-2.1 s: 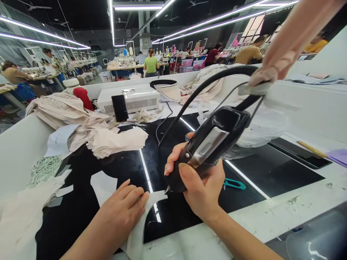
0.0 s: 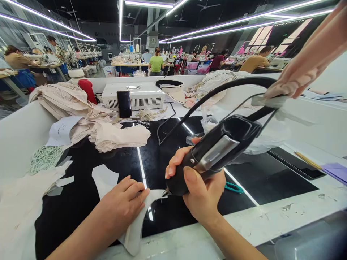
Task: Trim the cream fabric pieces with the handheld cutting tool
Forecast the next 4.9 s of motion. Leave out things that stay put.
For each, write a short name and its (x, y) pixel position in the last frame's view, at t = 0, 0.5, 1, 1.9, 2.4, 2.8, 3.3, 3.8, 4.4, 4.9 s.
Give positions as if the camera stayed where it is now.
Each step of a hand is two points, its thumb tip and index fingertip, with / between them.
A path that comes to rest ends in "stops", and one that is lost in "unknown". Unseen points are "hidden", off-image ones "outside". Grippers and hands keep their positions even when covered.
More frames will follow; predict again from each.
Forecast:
black handheld cutting tool: (214, 152) (225, 163) (229, 169) (203, 153) (190, 148) (190, 154) (184, 148) (185, 146) (177, 144) (191, 139)
cream fabric piece: (127, 206) (125, 197) (124, 192) (126, 197) (126, 197) (127, 196) (128, 196) (128, 197) (134, 196) (138, 192)
left hand: (143, 198)/(149, 192) (124, 205)/(146, 194) (124, 205)/(143, 197) (155, 237)/(153, 203) (158, 238)/(153, 204) (148, 230)/(149, 205) (144, 234)/(147, 206) (147, 232)/(148, 206) (127, 206)/(139, 199) (141, 206)/(141, 197)
right hand: (183, 165)/(192, 145) (186, 178)/(198, 163) (182, 181)/(196, 167) (173, 167)/(184, 151) (159, 161)/(172, 146) (156, 168)/(171, 153) (154, 165)/(166, 149) (154, 162)/(166, 149) (154, 154)/(161, 148) (164, 152)/(172, 140)

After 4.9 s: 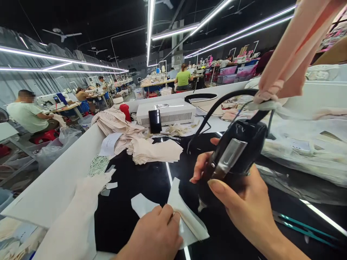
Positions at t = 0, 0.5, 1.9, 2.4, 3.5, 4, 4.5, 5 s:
black handheld cutting tool: (232, 160) (279, 178) (299, 195) (292, 188) (255, 177) (264, 180) (247, 171) (232, 168)
cream fabric piece: (172, 214) (168, 222) (156, 224) (156, 228) (159, 233) (168, 243) (170, 241) (171, 240)
left hand: (177, 232)/(177, 221) (166, 221)/(186, 229) (191, 243)/(200, 238) (181, 243)/(200, 241) (182, 247)/(193, 233) (176, 241)/(184, 224) (178, 248)/(188, 230) (179, 245)/(189, 228)
right hand: (201, 171)/(209, 159) (219, 183)/(238, 169) (236, 205)/(242, 183) (233, 198)/(241, 177) (207, 183)/(219, 173) (212, 188)/(223, 169) (205, 180)/(217, 165) (195, 172)/(208, 166)

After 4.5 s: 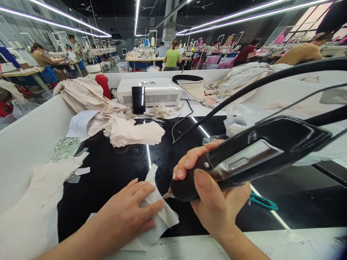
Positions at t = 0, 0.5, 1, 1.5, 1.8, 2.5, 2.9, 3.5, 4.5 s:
black handheld cutting tool: (248, 157) (226, 152) (222, 156) (226, 157) (224, 149) (205, 141) (198, 140) (227, 122) (286, 144)
cream fabric piece: (145, 215) (147, 215) (148, 222) (144, 224) (144, 223) (146, 220) (149, 216) (153, 201) (140, 177)
left hand: (153, 219)/(163, 204) (153, 217)/(164, 203) (150, 194)/(158, 194) (145, 195)/(155, 195) (145, 195)/(156, 194) (143, 194)/(155, 193) (144, 193)/(156, 191) (144, 180)/(148, 185) (121, 148)/(132, 154)
right hand: (195, 167)/(208, 149) (183, 158)/(196, 150) (175, 162)/(197, 153) (176, 165)/(200, 154) (176, 156)/(194, 150) (167, 144)/(183, 138) (164, 143)/(179, 137) (217, 144)/(248, 123) (133, 161)/(137, 165)

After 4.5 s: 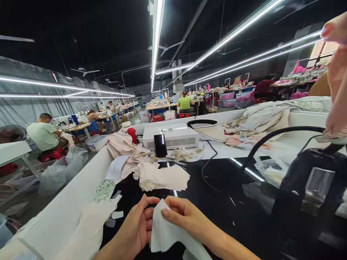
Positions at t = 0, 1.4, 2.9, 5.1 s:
cream fabric piece: (171, 233) (81, 241) hidden hidden
left hand: (150, 194)/(159, 203) (117, 185)/(115, 180) (95, 221)/(90, 230) outside
right hand: (162, 208)/(166, 216) (177, 176)/(175, 174) (157, 217)/(155, 222) (313, 237)/(283, 181)

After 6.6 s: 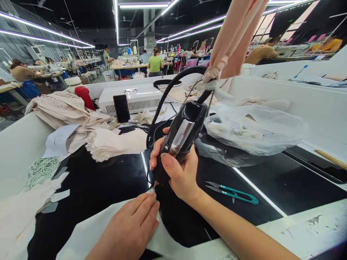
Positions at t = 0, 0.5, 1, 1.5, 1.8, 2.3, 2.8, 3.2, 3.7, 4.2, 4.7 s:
black handheld cutting tool: (180, 139) (179, 138) (178, 140) (179, 139) (181, 137) (178, 139) (176, 139) (177, 141) (174, 139) (169, 143) (182, 140)
left hand: (156, 217)/(159, 204) (157, 217)/(158, 204) (155, 217)/(158, 204) (154, 218)/(156, 204) (154, 217)/(156, 204) (154, 218)/(156, 203) (154, 217)/(157, 204) (153, 219)/(156, 206) (153, 218)/(157, 205) (153, 218)/(156, 206) (149, 212)/(154, 201)
right hand: (160, 152)/(167, 143) (159, 149)/(164, 138) (159, 154)/(164, 143) (157, 154)/(164, 142) (159, 151)/(166, 138) (155, 153)/(162, 140) (153, 156)/(161, 139) (152, 158)/(161, 142) (149, 158)/(158, 141) (145, 161)/(156, 143) (155, 157)/(164, 139)

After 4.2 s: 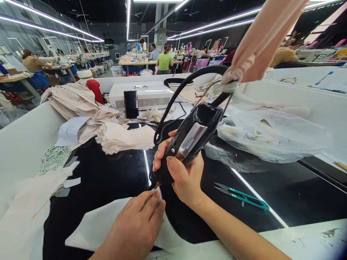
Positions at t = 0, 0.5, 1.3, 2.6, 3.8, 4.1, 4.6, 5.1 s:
black handheld cutting tool: (190, 140) (205, 138) (256, 160) (252, 167) (266, 170) (263, 170) (232, 159) (245, 161)
cream fabric piece: (126, 222) (124, 223) (115, 210) stops
left hand: (159, 213)/(163, 202) (156, 207)/(161, 197) (171, 227)/(170, 211) (169, 222)/(169, 209) (147, 207)/(160, 208) (146, 208)/(160, 208) stops
right hand: (165, 156)/(172, 140) (177, 152)/(182, 137) (219, 180)/(214, 155) (216, 186)/(213, 161) (223, 190)/(218, 158) (221, 189)/(218, 156) (196, 179)/(199, 155) (203, 177)/(205, 153)

